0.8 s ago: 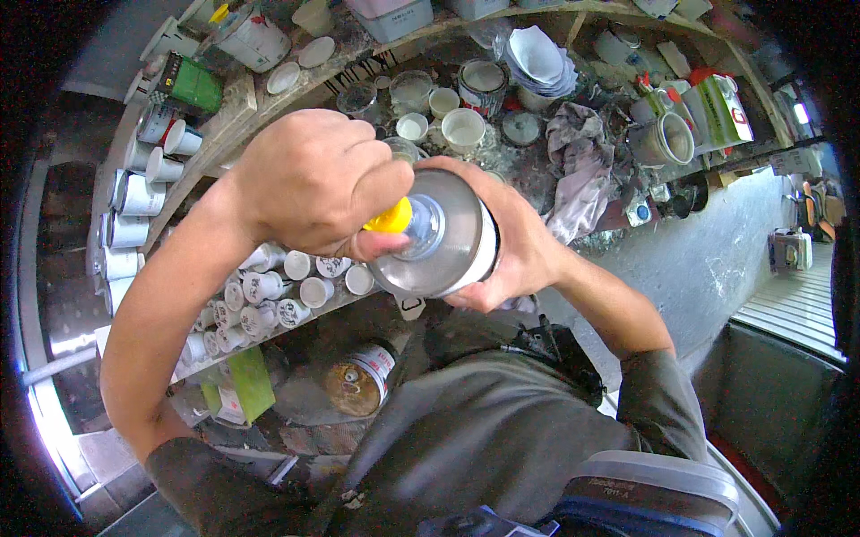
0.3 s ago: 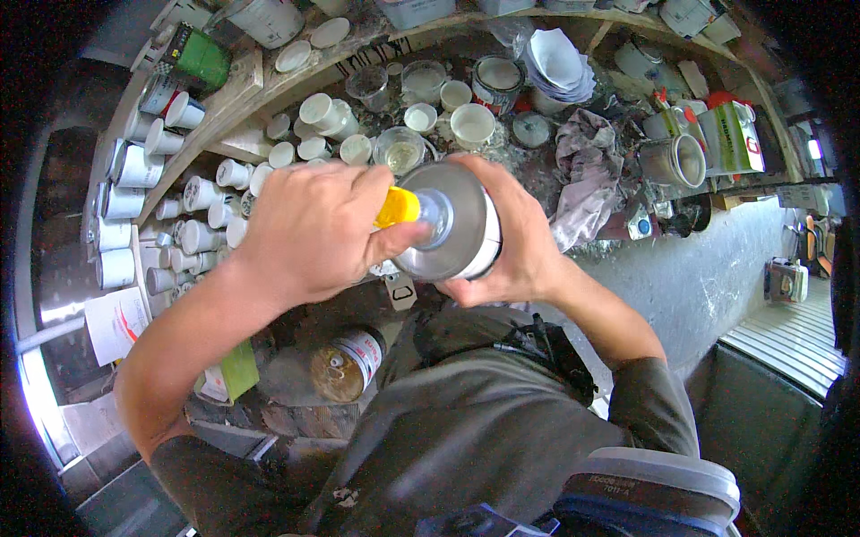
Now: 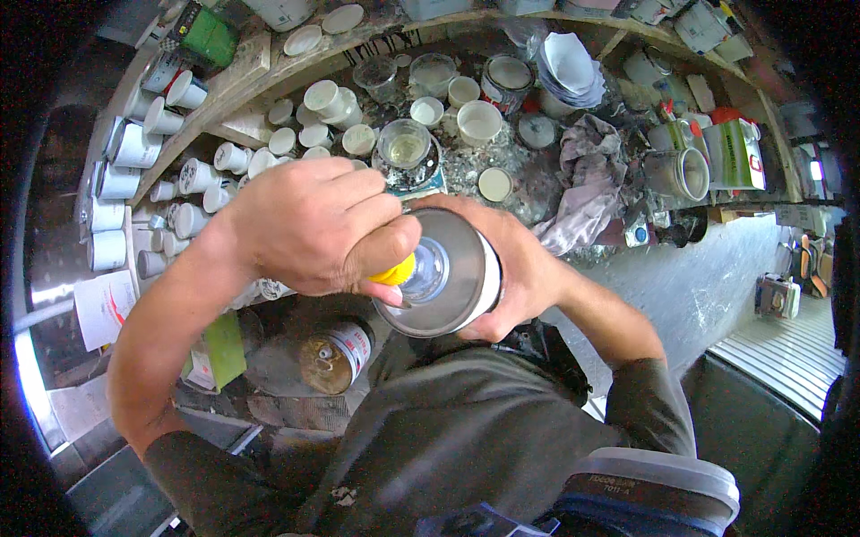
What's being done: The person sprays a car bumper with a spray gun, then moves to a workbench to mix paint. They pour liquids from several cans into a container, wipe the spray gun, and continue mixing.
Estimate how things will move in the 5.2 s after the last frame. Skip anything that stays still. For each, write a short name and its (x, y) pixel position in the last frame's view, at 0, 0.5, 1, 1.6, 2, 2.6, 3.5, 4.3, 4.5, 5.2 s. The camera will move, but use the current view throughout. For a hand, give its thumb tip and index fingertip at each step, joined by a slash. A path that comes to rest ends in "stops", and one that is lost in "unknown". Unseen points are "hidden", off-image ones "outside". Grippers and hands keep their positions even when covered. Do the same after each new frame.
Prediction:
silver metal can with spout and white label: (441, 273) (451, 239) (499, 148) (471, 124) (465, 117) (465, 110) stops
yellow plastic cap: (394, 268) (368, 221) (358, 323) (369, 356) (368, 355) (371, 357) (372, 357) (374, 353) stops
left hand: (393, 295)/(385, 233) (377, 224)/(365, 229) (362, 322)/(357, 317) (372, 354)/(365, 358) (371, 354)/(363, 358) (373, 356)/(364, 356) (377, 355)/(366, 355) stops
right hand: (460, 328)/(421, 207) (455, 301)/(471, 181) (496, 184)/(515, 106) (480, 149)/(461, 95) (480, 146)/(445, 98) (482, 139)/(437, 99) (476, 131)/(427, 95) (485, 132)/(436, 94) (487, 127)/(439, 92) (485, 133)/(432, 98)

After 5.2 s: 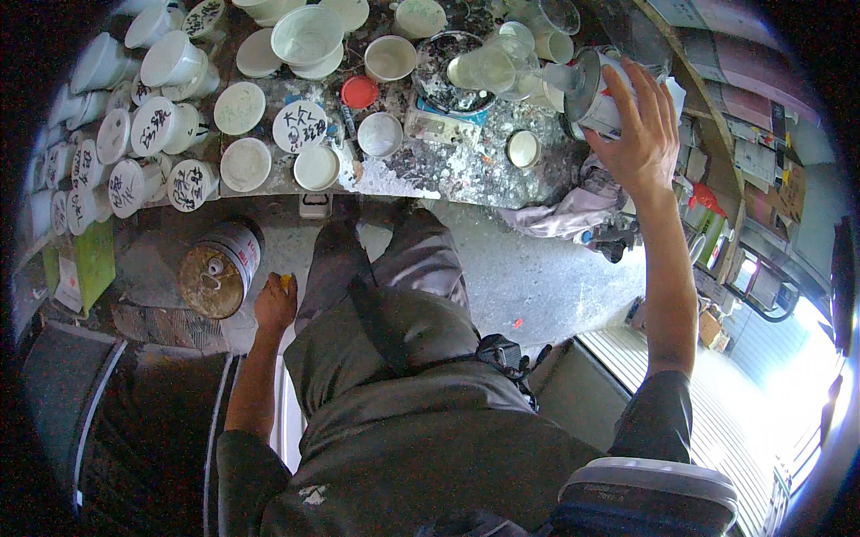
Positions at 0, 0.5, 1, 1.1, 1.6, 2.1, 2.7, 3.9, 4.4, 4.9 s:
silver metal can with spout and white label: (611, 94) (613, 94) (617, 92) (617, 91) (618, 88) (618, 87) (623, 90) (532, 223) (595, 245) (621, 266)
yellow plastic cap: (285, 279) (286, 280) (288, 280) (288, 280) (289, 279) (289, 277) (285, 280) (472, 205) (487, 180) (504, 153)
left hand: (292, 279)/(277, 278) (293, 280)/(279, 280) (295, 278)/(281, 277) (295, 278)/(280, 278) (297, 277)/(282, 280) (296, 276)/(281, 276) (293, 277)/(278, 279) (511, 222)/(447, 201) (532, 161)/(464, 176) (534, 150)/(467, 174)
right hand: (595, 122)/(603, 65) (598, 122)/(603, 66) (598, 121)/(595, 60) (597, 119)/(594, 58) (602, 118)/(597, 57) (601, 116)/(595, 56) (601, 115)/(585, 52) (502, 264)/(572, 203) (556, 258)/(607, 235) (584, 272)/(638, 259)

